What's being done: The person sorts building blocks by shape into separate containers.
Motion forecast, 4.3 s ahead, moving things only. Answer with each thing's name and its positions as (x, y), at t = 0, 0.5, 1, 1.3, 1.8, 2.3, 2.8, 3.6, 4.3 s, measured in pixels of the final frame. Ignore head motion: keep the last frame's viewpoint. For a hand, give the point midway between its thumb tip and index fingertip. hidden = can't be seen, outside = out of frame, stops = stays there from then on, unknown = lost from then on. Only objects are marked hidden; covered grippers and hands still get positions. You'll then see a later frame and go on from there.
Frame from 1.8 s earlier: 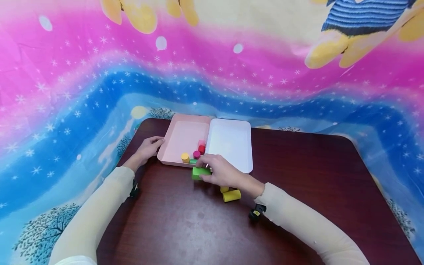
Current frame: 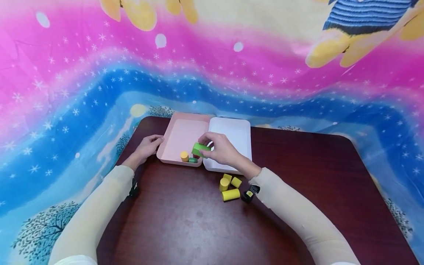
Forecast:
green rectangular block: (201, 150) (200, 145) (197, 138) (194, 137) (191, 138) (190, 141) (189, 143) (189, 147) (189, 147)
right hand: (201, 148) (200, 143) (198, 135) (196, 133) (193, 135) (190, 138) (190, 139) (190, 138) (203, 147)

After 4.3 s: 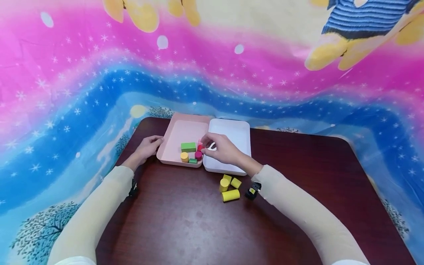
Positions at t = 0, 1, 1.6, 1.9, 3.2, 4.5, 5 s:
left hand: (165, 138) (165, 138) (165, 138) (165, 138) (165, 137) (195, 127) (209, 145)
right hand: (203, 148) (233, 151) (244, 145) (250, 143) (253, 142) stops

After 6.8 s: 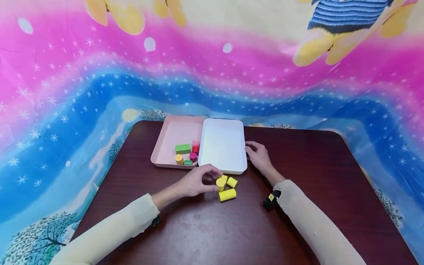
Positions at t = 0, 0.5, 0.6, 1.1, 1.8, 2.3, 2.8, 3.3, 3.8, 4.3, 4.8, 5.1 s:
tall yellow cylinder block: (220, 185) (221, 185) (220, 184) (220, 185) (217, 183) (214, 178) (216, 174) (216, 169) (217, 158) (219, 152) (222, 151) (224, 153)
left hand: (222, 183) (223, 185) (223, 185) (223, 186) (220, 182) (218, 177) (219, 173) (220, 167) (220, 157) (222, 151) (225, 150) (227, 151)

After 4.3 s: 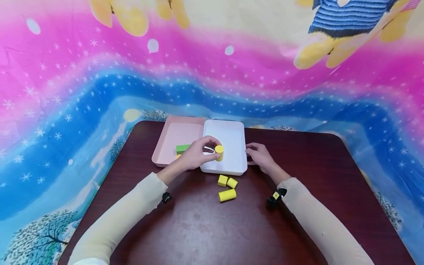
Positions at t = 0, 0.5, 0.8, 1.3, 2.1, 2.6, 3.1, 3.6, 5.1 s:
tall yellow cylinder block: (219, 153) (223, 152) (225, 154) (230, 158) (233, 164) stops
left hand: (222, 151) (225, 151) (228, 152) (233, 157) (236, 164) (236, 165) (236, 163) (233, 162) (225, 171)

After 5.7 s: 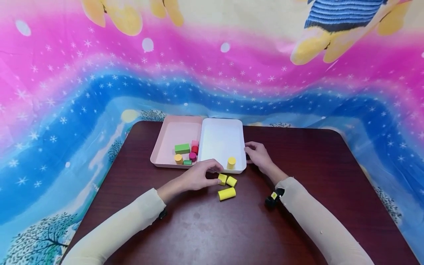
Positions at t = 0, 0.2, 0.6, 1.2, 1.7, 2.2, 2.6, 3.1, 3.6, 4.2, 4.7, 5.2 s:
yellow cube block: (222, 179) (222, 179) (222, 179) (222, 179) (222, 180) (222, 182) (222, 184) (222, 186) (222, 185) (222, 184) (221, 177) (220, 167)
long yellow cylinder block: (227, 194) (227, 194) (227, 194) (227, 194) (227, 194) (227, 194) (227, 195) (230, 203) (233, 211) (235, 217) stops
left hand: (224, 178) (224, 178) (224, 180) (224, 181) (225, 182) (226, 183) (225, 185) (224, 186) (224, 186) (223, 184) (223, 178) (221, 167)

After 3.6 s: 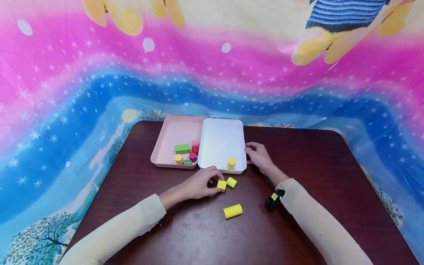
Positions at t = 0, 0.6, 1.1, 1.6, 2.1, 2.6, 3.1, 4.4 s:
yellow cube block: (222, 185) (222, 184) (221, 177) (220, 167) (219, 157) (218, 155) (217, 156) (218, 161)
left hand: (224, 186) (223, 185) (223, 179) (222, 168) (221, 158) (220, 156) (219, 157) (221, 161)

